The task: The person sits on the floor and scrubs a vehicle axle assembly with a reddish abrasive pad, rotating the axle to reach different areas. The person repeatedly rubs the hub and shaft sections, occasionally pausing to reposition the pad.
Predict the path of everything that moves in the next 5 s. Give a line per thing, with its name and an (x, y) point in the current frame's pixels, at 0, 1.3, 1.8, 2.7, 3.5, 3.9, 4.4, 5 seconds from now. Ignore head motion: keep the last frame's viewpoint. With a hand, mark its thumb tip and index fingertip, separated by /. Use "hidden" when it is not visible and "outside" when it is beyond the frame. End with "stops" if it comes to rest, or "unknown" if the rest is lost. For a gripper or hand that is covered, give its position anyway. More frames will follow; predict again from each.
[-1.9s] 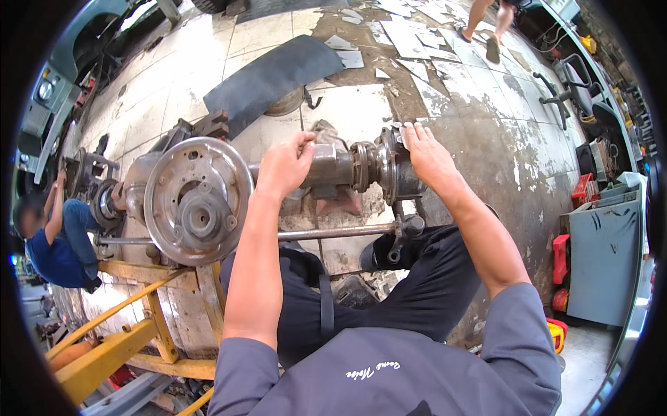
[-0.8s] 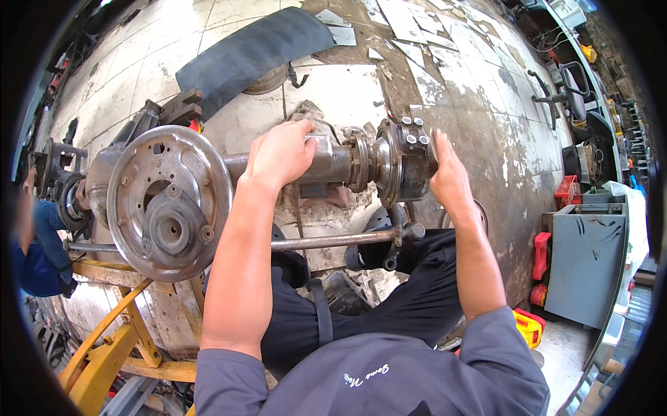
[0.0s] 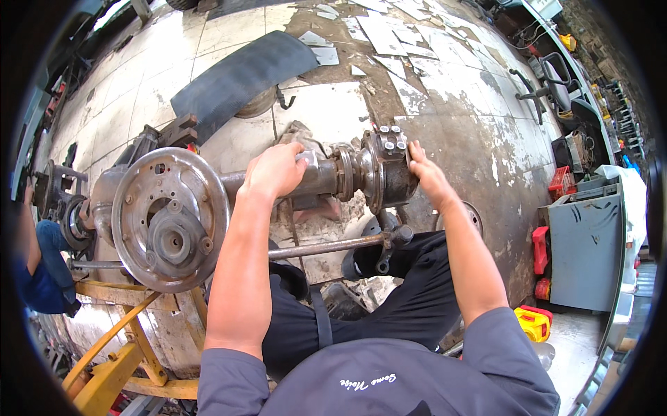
reddish abrasive pad: (410, 156) hidden hidden (420, 146) (407, 165) (406, 161) (400, 176) (409, 167)
left hand: (304, 161)/(298, 150) (311, 166)/(301, 162) (313, 167)/(304, 163) (305, 168)/(297, 166) (297, 177)/(284, 162) (299, 171)/(284, 155) stops
right hand: (411, 166)/(410, 143) (415, 146)/(410, 133) (421, 155)/(420, 141) (417, 152)/(418, 138) (407, 168)/(413, 152) (406, 164)/(413, 149) (394, 204)/(415, 168) (403, 200)/(418, 161)

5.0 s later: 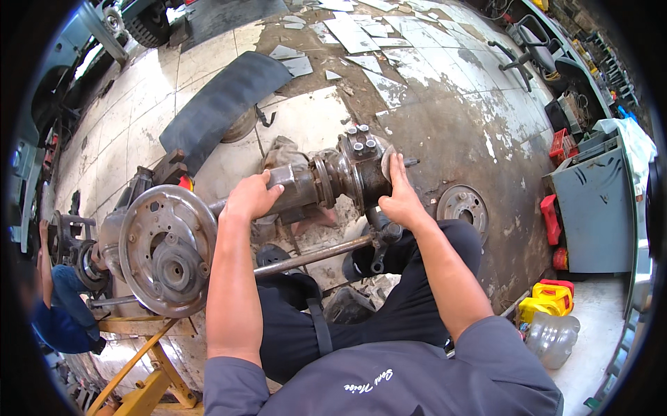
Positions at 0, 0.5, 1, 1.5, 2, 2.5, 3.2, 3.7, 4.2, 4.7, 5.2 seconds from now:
reddish abrasive pad: (388, 162) (389, 148) (393, 141) (380, 155) (373, 149) (377, 144) (389, 150) (385, 149) (404, 163) (407, 170) (406, 174)
left hand: (281, 187)/(265, 174) (282, 188)/(265, 179) (281, 189)/(266, 172) (270, 193)/(255, 175) (267, 191)/(252, 175) (271, 191)/(256, 171) (277, 193)/(259, 176) (278, 191)/(261, 172) (286, 188)/(273, 181) stops
right hand: (387, 197)/(397, 154) (395, 131)/(384, 142) (409, 136)/(394, 153) (383, 150)/(377, 160) (379, 147)/(381, 153) (381, 141)/(383, 145) (394, 143)/(381, 151) (386, 146)/(397, 145) (409, 154)/(403, 157) (419, 158)/(400, 168) (415, 170)/(396, 167)

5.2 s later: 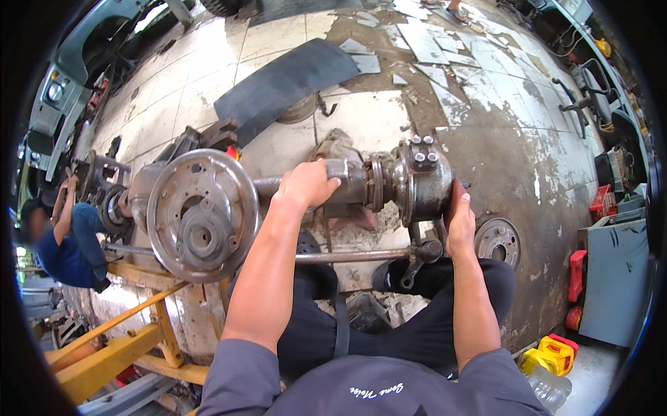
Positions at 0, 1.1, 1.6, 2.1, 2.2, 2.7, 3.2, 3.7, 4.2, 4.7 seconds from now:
reddish abrasive pad: (456, 196) (458, 192) (460, 190) (462, 186) (460, 189) (460, 184) (463, 181) (455, 189) (455, 177) (454, 173)
left hand: (335, 182)/(320, 171) (317, 164)/(300, 172) (320, 161)/(295, 136) (317, 151)/(287, 124) (313, 154)/(282, 128) (327, 175)/(310, 160) (327, 174)/(311, 161) (328, 175)/(313, 166) (319, 178)/(305, 160) (319, 175)/(304, 157)
right hand: (466, 193)/(448, 186) (465, 187)/(452, 179) (468, 188)/(454, 182) (469, 183)/(457, 173) (463, 181)/(450, 177) (463, 181)/(451, 178) (457, 183)/(453, 181) (459, 182)/(449, 187) (463, 178)/(445, 186) (460, 178)/(443, 182)

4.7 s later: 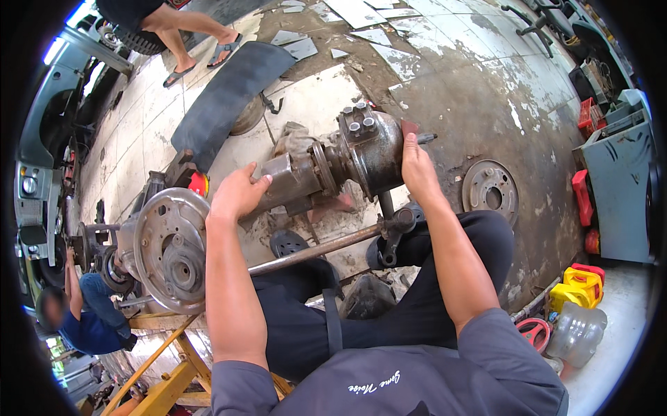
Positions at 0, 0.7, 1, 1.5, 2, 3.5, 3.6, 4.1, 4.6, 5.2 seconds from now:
reddish abrasive pad: (409, 131) (394, 137) (406, 144) (401, 143) (396, 146) (388, 145) (389, 140) (380, 146) (388, 141) (390, 148)
left hand: (268, 179)/(252, 165) (274, 181)/(259, 170) (286, 177)/(273, 173) (290, 184)/(277, 181) (289, 187)/(276, 184) (288, 186)/(275, 184) (287, 187)/(273, 185) (280, 188)/(268, 183) (276, 192)/(262, 179) (280, 194)/(264, 180)
right hand: (414, 134)/(401, 144) (384, 150)/(404, 129) (392, 155)/(409, 133) (391, 148)/(410, 126) (381, 163)/(403, 134) (370, 177)/(390, 144) (375, 163)/(398, 132) (366, 170)/(393, 139) (372, 161)/(395, 134) (374, 170)/(394, 142)

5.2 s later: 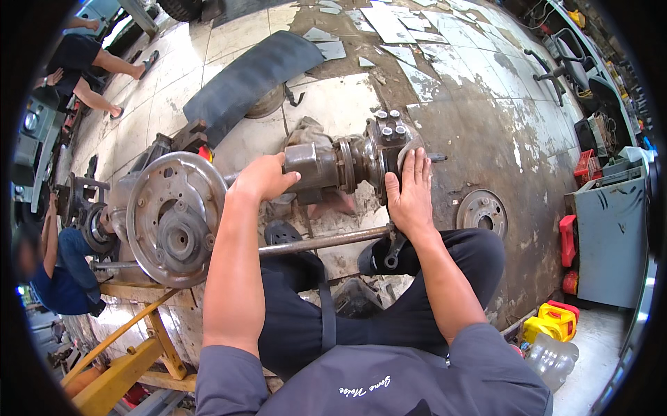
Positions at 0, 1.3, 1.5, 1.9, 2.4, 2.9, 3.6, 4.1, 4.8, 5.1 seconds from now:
reddish abrasive pad: (409, 156) (393, 157) (397, 155) (414, 149) (413, 150) (412, 155) (406, 157) (405, 158) (406, 164) (412, 151)
right hand: (391, 173)/(413, 152) (368, 185)/(388, 159) (372, 183)/(393, 158) (393, 163)/(415, 147) (390, 166)/(410, 147) (388, 167)/(407, 149) (376, 177)/(397, 156) (379, 175)/(402, 153) (381, 180)/(409, 157) (384, 168)/(408, 145)

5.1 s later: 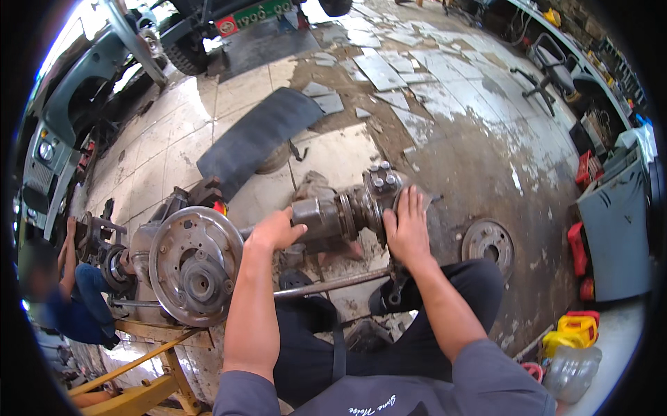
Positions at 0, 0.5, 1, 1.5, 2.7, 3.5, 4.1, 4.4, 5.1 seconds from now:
reddish abrasive pad: (407, 198) (410, 199) (409, 207) (405, 205) (420, 200) (408, 211) (408, 211) (414, 205) (416, 214)
right hand: (382, 216)/(403, 192) (381, 216)/(404, 194) (378, 226)/(404, 203) (381, 221)/(404, 201) (427, 192)/(411, 192) (385, 226)/(411, 210) (377, 229)/(407, 211) (393, 219)/(413, 198) (398, 219)/(419, 208)

